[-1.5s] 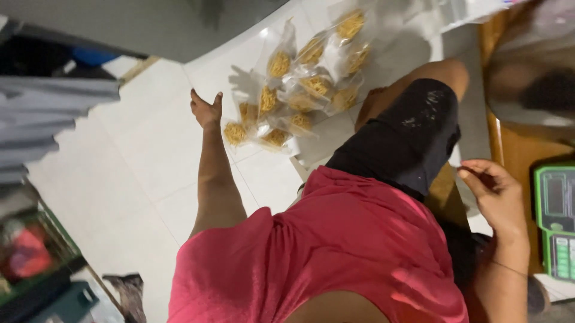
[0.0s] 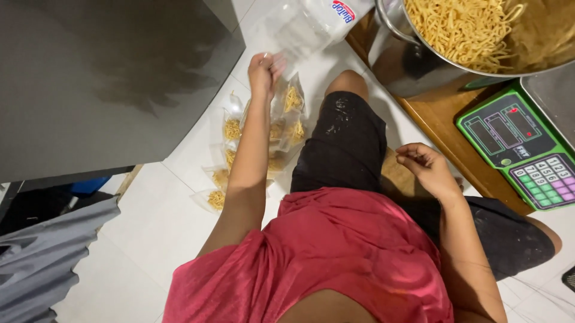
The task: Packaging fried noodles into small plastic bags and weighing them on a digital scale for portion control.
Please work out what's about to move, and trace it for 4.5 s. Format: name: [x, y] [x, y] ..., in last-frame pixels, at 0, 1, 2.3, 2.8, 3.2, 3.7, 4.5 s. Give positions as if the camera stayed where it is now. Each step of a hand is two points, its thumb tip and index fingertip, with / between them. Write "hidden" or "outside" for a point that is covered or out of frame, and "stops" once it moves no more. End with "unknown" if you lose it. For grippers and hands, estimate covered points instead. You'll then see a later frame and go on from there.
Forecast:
clear plastic pouch: [296, 38] [325, 68] [319, 67] [314, 69] [301, 32] outside [304, 70]
clear plastic pouch: [296, 38] [325, 68] [319, 67] [314, 69] [301, 32] outside [341, 138]
left hand: [271, 56]/[270, 54] [309, 49]/[313, 55] [326, 79]/[324, 85] [323, 80]/[320, 87] [302, 51]/[303, 46] [212, 40]/[214, 35] [258, 77]/[256, 56]
right hand: [399, 159]/[397, 153] [387, 161]/[386, 152] [340, 146]/[336, 131] [341, 148]/[338, 132] [335, 140]/[335, 118] [337, 129]/[332, 110] [390, 168]/[390, 157]

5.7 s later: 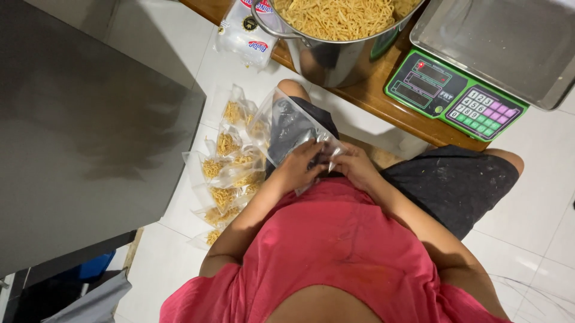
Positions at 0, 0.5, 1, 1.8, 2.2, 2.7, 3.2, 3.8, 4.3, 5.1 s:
clear plastic pouch: [295, 136] [285, 129] [137, 47] [125, 136] [140, 135] [159, 120] [254, 104] [276, 102] [280, 104] [289, 112]
clear plastic pouch: [296, 139] [302, 146] [302, 134] [219, 94] [227, 62] [250, 50] hidden hidden hidden hidden
left hand: [322, 169]/[323, 143] [277, 146]/[289, 134] [145, 75]/[149, 48] [116, 149]/[115, 129] [127, 149]/[126, 130] [154, 135]/[153, 114] [264, 108]/[271, 101] [307, 106]/[300, 96] [305, 103]/[306, 100] [317, 121]/[315, 113]
right hand: [326, 159]/[325, 143] [328, 146]/[330, 137] [340, 145]/[340, 133] [240, 78]/[235, 69] [255, 47]/[260, 40] [258, 59]/[271, 46] [268, 127]/[269, 107] [303, 126]/[306, 115] [306, 125]/[307, 118] [314, 138]/[323, 118]

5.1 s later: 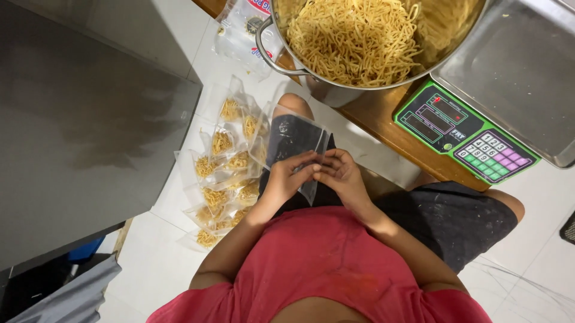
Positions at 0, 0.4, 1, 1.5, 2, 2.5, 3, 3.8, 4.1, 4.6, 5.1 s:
clear plastic pouch: [290, 148] [290, 151] [292, 153] [293, 155] [297, 153] [297, 159] [291, 153] [293, 153] [293, 149] [301, 144] [323, 145]
left hand: [319, 166]/[319, 154] [317, 169]/[317, 158] [317, 173]/[320, 166] [316, 172]/[319, 168] [321, 185]/[322, 185] [322, 199]/[323, 164] [314, 183]/[315, 169] [323, 181]/[321, 188] [325, 178]/[324, 181] [325, 173]/[333, 166] [340, 176]/[348, 165]
right hand: [314, 178]/[326, 155] [313, 183]/[326, 157] [314, 186]/[327, 165] [317, 185]/[328, 163] [324, 175]/[323, 163] [321, 175]/[318, 167] [322, 181]/[319, 173] [329, 175]/[327, 169] [336, 173]/[333, 167] [352, 175]/[352, 168] [350, 188]/[351, 181]

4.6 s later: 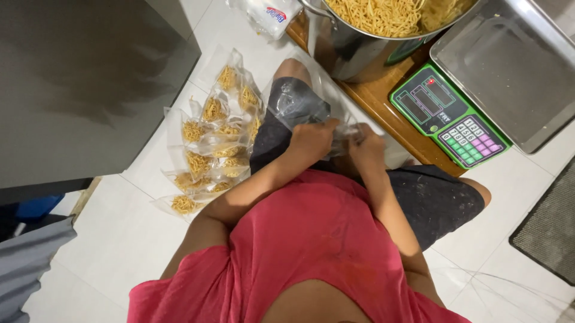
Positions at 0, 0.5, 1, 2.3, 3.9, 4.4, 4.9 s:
clear plastic pouch: [307, 100] [330, 100] [350, 99] [418, 135] [402, 92] [405, 90] [398, 99]
left hand: [327, 131]/[336, 124] [342, 132]/[352, 120] [354, 132]/[369, 123] [410, 174]/[424, 170] [405, 86]/[412, 94] [404, 87]/[412, 93] [395, 90]/[404, 97]
right hand: [350, 139]/[350, 133] [349, 147]/[351, 140] [370, 145]/[383, 139] [412, 168]/[423, 159] unknown

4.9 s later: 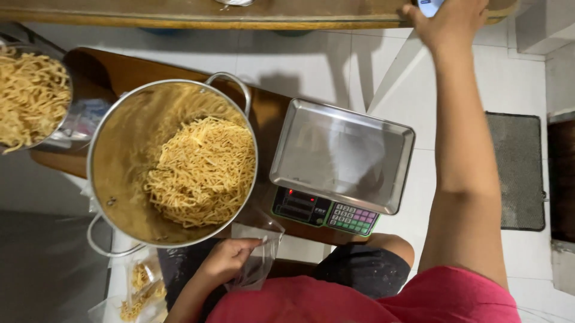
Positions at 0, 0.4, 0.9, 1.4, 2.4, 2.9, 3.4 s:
clear plastic pouch: [258, 251] [261, 260] [287, 251] [301, 263] [307, 258] [312, 266] [303, 272]
left hand: [249, 248]/[264, 243] [269, 250]/[277, 239] [297, 286]/[310, 266] [307, 286]/[308, 278] outside/[353, 317] outside outside/[347, 319]

